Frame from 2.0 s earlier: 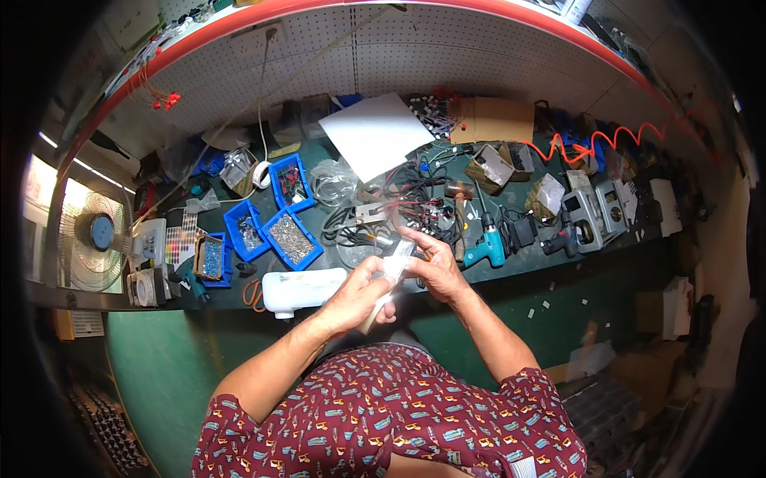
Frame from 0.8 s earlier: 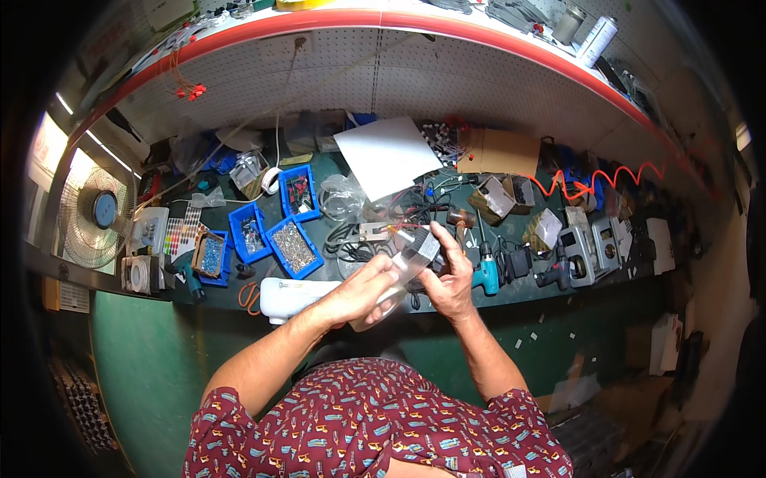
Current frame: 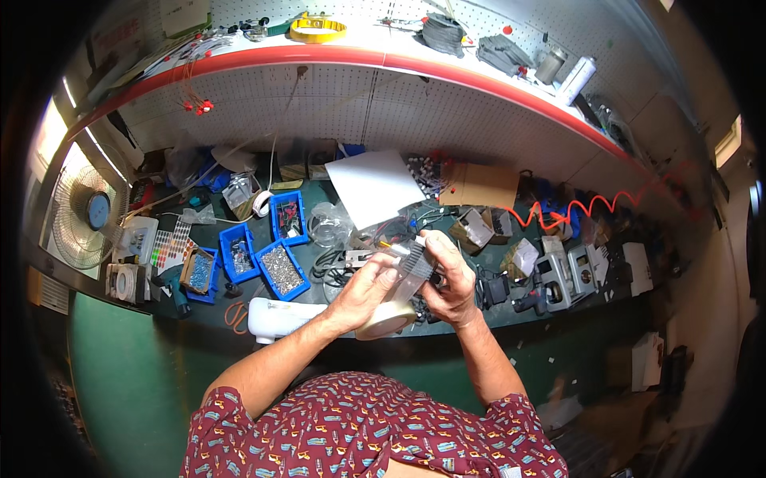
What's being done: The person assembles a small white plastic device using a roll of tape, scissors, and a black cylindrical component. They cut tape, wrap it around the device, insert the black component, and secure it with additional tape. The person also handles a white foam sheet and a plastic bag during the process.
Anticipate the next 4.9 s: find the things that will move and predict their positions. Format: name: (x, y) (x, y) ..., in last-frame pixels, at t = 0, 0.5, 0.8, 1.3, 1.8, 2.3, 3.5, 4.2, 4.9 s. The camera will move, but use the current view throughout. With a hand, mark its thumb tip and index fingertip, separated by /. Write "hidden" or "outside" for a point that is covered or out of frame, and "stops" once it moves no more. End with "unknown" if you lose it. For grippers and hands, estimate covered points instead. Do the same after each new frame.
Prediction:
roll of tape: (385, 321) (403, 301) (396, 293) (398, 302) (391, 308) (385, 322) (378, 307) (386, 304) hidden
black cylindrical motor component: (415, 261) (429, 237) (426, 229) (424, 236) (419, 243) (419, 237) (410, 250) (420, 243) (416, 253)
left hand: (393, 273)/(399, 266) (412, 257)/(419, 251) (412, 252)/(420, 247) (411, 259)/(421, 253) (410, 270)/(419, 265) (403, 280)/(401, 289) (402, 278)/(385, 282) (408, 281)/(401, 270) (408, 274)/(406, 258)
right hand: (421, 275)/(429, 240) (435, 254)/(443, 216) (439, 254)/(439, 216) (433, 264)/(433, 218) (422, 273)/(429, 225) (419, 263)/(429, 219) (417, 270)/(416, 233) (423, 245)/(425, 226) (411, 271)/(412, 253)

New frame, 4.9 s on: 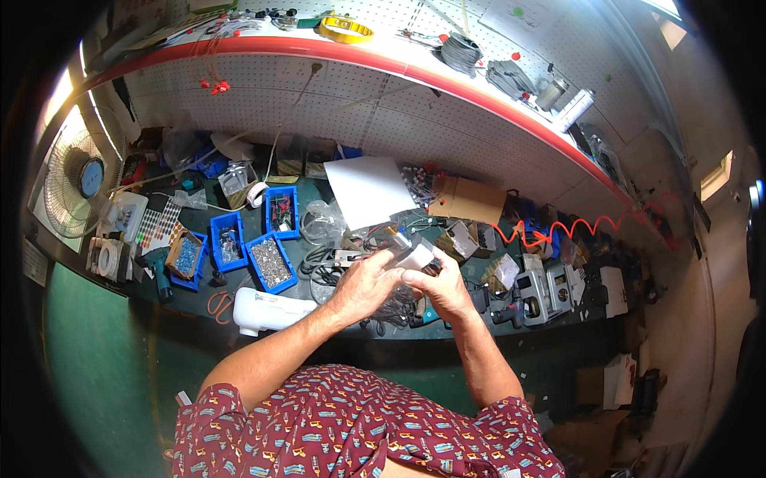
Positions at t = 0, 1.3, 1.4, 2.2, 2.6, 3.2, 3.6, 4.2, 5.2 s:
roll of tape: hidden hidden hidden (369, 319) (396, 316) (383, 301) (377, 296) (380, 289) (378, 265)
black cylindrical motor component: (413, 253) (390, 285) (388, 289) (399, 303) (419, 304) (406, 299) (401, 296) (403, 291) (424, 286)
orange-handled scissors: (221, 305) (221, 305) (221, 305) (221, 305) (225, 296) (222, 315) (267, 327) (380, 335) (392, 271)
left hand: (404, 272)/(401, 258) (369, 290)/(376, 280) (369, 293)/(375, 285) (358, 308)/(357, 285) (227, 304)/(227, 298) (213, 324)/(211, 314) (273, 348)/(277, 338) (387, 341)/(396, 339) (394, 288)/(385, 283)
right hand: (408, 269)/(408, 254) (402, 278)/(393, 270) (399, 282)/(391, 274) (381, 314)/(393, 296) (406, 310)/(412, 300) (404, 292)/(402, 294) (398, 285)/(398, 291) (403, 280)/(403, 288) (436, 277)/(419, 278)

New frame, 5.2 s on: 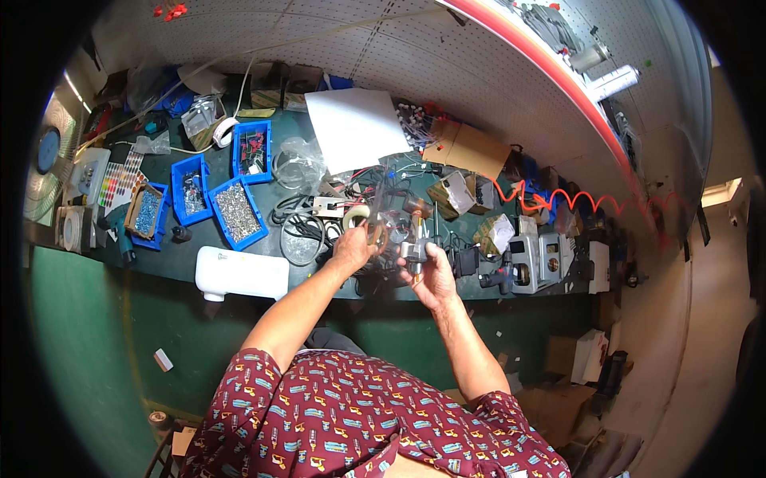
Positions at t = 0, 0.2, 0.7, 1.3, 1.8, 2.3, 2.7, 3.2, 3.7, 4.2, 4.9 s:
black cylindrical motor component: (414, 251) (394, 259) (323, 285) (269, 290) (273, 280) (274, 282) (274, 264) (269, 268) stops
left hand: (378, 246)/(369, 238) (366, 249)/(366, 247) (320, 292)/(314, 282) (275, 309)/(269, 275) (274, 308)/(270, 265) (262, 295)/(267, 267) (239, 268)/(240, 258) (240, 267)/(242, 261) stops
right hand: (430, 243)/(409, 241) (396, 259)/(397, 242) (324, 298)/(328, 268) (277, 311)/(273, 266) (275, 305)/(279, 264) (277, 298)/(276, 262) (274, 278)/(276, 252) (269, 280)/(274, 255) stops

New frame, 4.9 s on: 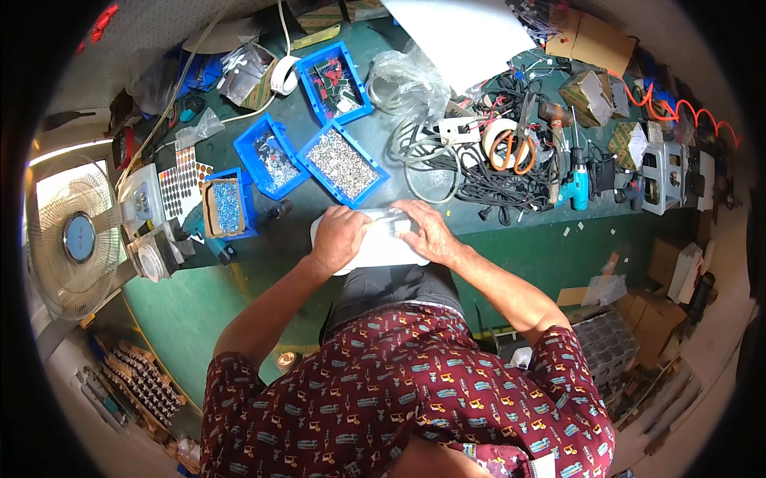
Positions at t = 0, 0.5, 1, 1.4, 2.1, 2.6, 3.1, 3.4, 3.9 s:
right hand: (400, 234)/(396, 205) (399, 241)/(397, 211) (397, 247)/(394, 213) (393, 243)/(392, 217) (389, 237)/(392, 217) (388, 237)/(390, 217) stops

